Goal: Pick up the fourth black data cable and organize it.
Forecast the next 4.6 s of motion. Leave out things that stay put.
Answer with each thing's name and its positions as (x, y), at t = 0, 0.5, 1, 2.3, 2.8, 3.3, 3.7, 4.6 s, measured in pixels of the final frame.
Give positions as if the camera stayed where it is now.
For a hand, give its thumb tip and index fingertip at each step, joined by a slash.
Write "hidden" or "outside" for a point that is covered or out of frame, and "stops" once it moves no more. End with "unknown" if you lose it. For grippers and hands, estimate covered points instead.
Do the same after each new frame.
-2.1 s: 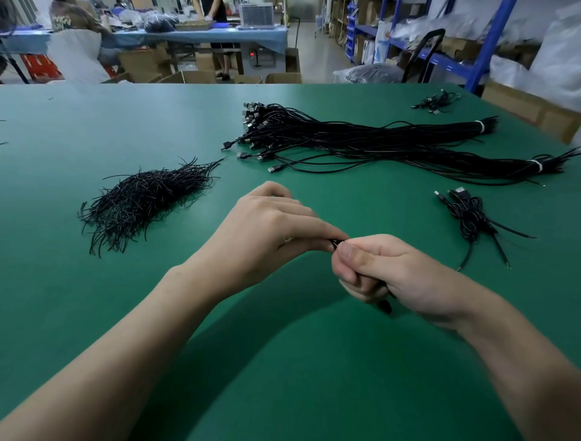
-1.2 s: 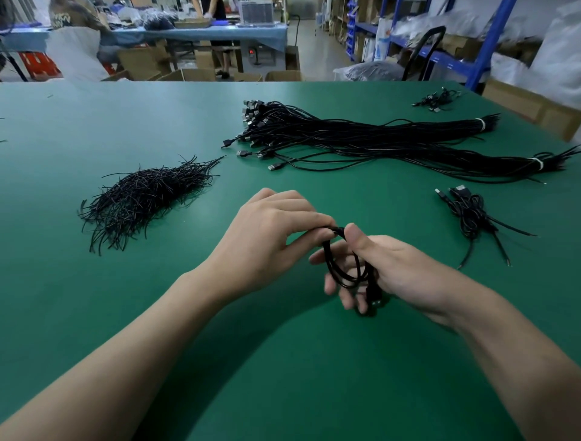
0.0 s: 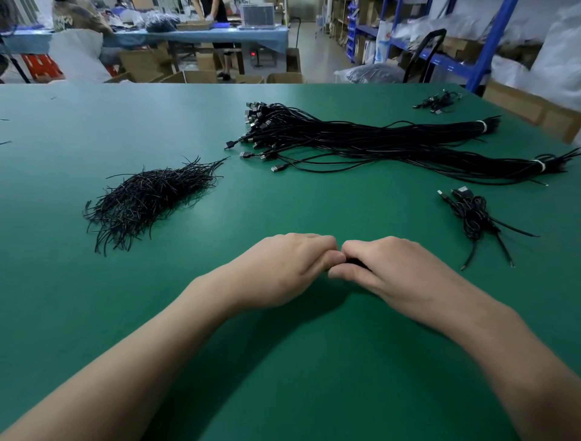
black USB data cable: (351, 260) (349, 266) (341, 267) (350, 234) (346, 246) (344, 245) (344, 247) (337, 246)
left hand: (339, 253)/(318, 268) (339, 248)/(322, 259) (338, 264)/(329, 268) (337, 231)/(333, 266) (158, 183)/(162, 174) (166, 198)/(168, 190) (162, 196)/(162, 192) (321, 211)/(323, 210)
right hand: (330, 269)/(358, 272) (327, 276)/(362, 277) (330, 265)/(358, 271) (353, 213)/(338, 230) (344, 223)/(333, 241) (343, 225)/(333, 243) (344, 225)/(333, 244) (340, 226)/(321, 238)

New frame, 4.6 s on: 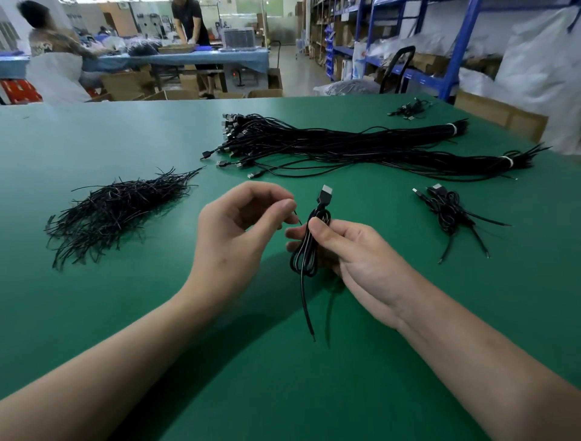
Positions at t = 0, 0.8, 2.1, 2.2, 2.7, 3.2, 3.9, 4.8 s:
black USB data cable: (309, 244) (317, 241) (318, 236) (317, 236) (321, 234) (305, 239) (305, 244) (295, 235)
black twist tie: (297, 216) (293, 225) (295, 218) (294, 221) (306, 226) (302, 224) (317, 239) (304, 235)
left hand: (290, 208)/(291, 206) (290, 227)/(303, 225) (290, 220)/(304, 218) (298, 227)/(306, 226) (290, 211)/(313, 220) (298, 224)/(304, 225) (312, 236)/(303, 224) (295, 232)/(301, 219)
right hand: (311, 223)/(293, 237) (316, 220)/(302, 234) (322, 213)/(306, 223) (322, 213)/(307, 227) (328, 210)/(311, 222) (309, 214)/(296, 226) (307, 220)/(287, 232) (309, 236)/(307, 240)

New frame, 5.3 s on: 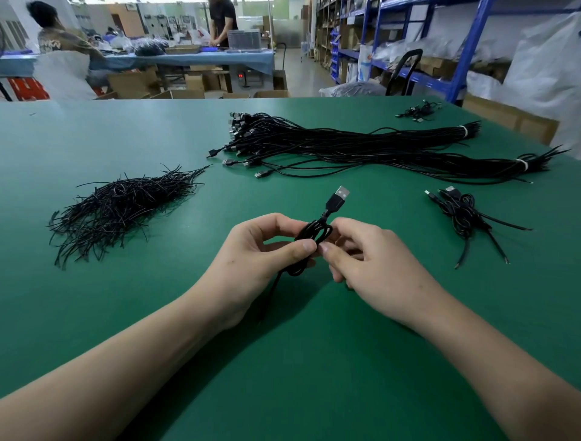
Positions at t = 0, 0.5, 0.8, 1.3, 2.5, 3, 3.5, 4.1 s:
black twist tie: (318, 246) (314, 249) (312, 241) (311, 240) (301, 243) (300, 248) (309, 243) (313, 249)
left hand: (313, 247)/(316, 239) (306, 247)/(319, 249) (296, 217)/(321, 237) (301, 224)/(330, 226) (295, 217)/(296, 221) (302, 223)/(286, 231) (301, 229)/(297, 237) (304, 247)/(316, 233)
right hand: (321, 244)/(327, 258) (318, 250)/(321, 264) (317, 244)/(321, 256) (317, 242)/(319, 251) (301, 250)/(301, 255) (302, 254)/(300, 252) (310, 245)/(310, 244) (311, 253)/(313, 259)

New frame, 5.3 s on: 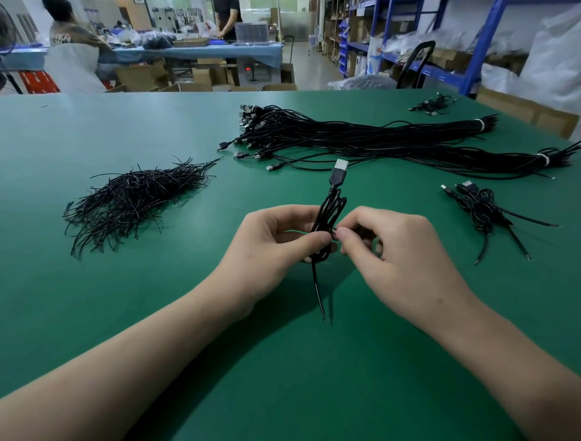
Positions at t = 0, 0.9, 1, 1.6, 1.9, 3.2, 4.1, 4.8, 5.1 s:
black USB data cable: (325, 227) (321, 221) (323, 223) (311, 226) (309, 229) (330, 229) (319, 219) (332, 226) (335, 229)
black twist tie: (333, 233) (332, 228) (333, 231) (326, 230) (323, 228) (325, 240) (325, 232) (332, 241) (338, 244)
left hand: (327, 239)/(332, 217) (319, 234)/(331, 220) (322, 236)/(337, 224) (312, 202)/(341, 220) (308, 208)/(334, 224) (323, 218)/(331, 245) (309, 206)/(328, 232) (320, 212)/(329, 232) (326, 214)/(326, 250)
right hand: (341, 228)/(342, 244) (342, 234)/(347, 247) (342, 236)/(349, 249) (338, 240)/(347, 252) (333, 234)/(341, 249) (325, 241)/(323, 259) (321, 246)/(324, 244) (331, 243)/(332, 250) (340, 246)/(329, 256)

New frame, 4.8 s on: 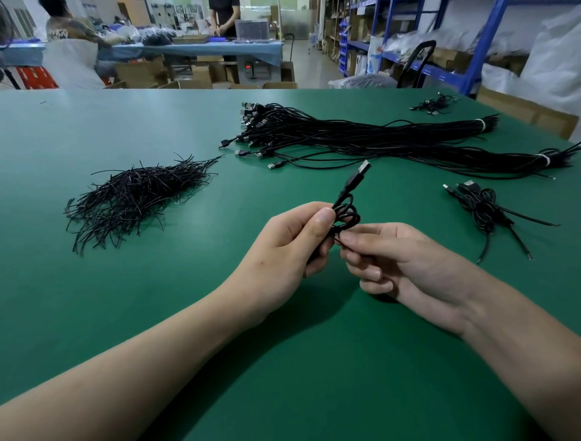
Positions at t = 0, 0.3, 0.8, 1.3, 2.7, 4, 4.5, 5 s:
black USB data cable: (337, 224) (340, 227) (337, 220) (335, 219) (327, 217) (328, 238) (332, 236) (337, 228)
black twist tie: (338, 238) (342, 241) (342, 240) (337, 241) (331, 241) (343, 237) (342, 238) (341, 225)
left hand: (325, 210)/(333, 229) (331, 212)/(330, 248) (331, 210)/(359, 227) (329, 212)/(325, 240) (332, 211)/(317, 234) (331, 235)/(334, 240) (334, 237)/(325, 239) (317, 221)/(327, 196)
right hand: (336, 240)/(337, 248) (345, 244)/(333, 253) (342, 243)/(335, 247) (339, 246)/(338, 249) (339, 229)/(333, 250) (344, 233)/(339, 250) (336, 241)/(342, 253) (346, 223)/(353, 242)

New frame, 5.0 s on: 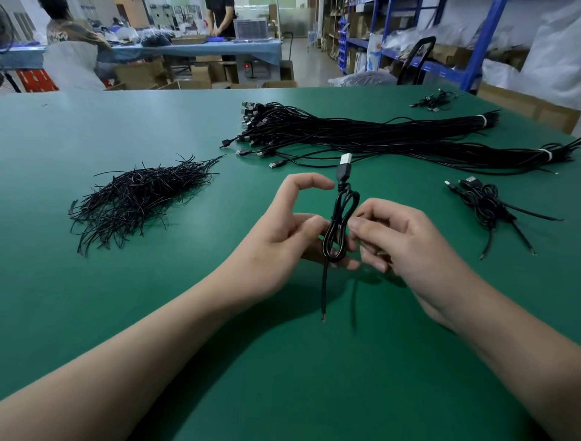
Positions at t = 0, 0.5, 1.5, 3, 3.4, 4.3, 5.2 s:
black USB data cable: (340, 225) (334, 223) (347, 230) (343, 219) (350, 223) (347, 235) (368, 177)
left hand: (320, 219)/(329, 194) (333, 228)/(323, 236) (335, 234)/(351, 213) (351, 220)/(340, 237) (327, 221)/(343, 192) (350, 224)/(349, 255) (368, 170)/(364, 203)
right hand: (349, 220)/(356, 240) (341, 225)/(348, 242) (357, 202)/(372, 238) (356, 203)/(369, 241) (360, 201)/(380, 240) (354, 202)/(379, 241) (357, 185)/(359, 213)

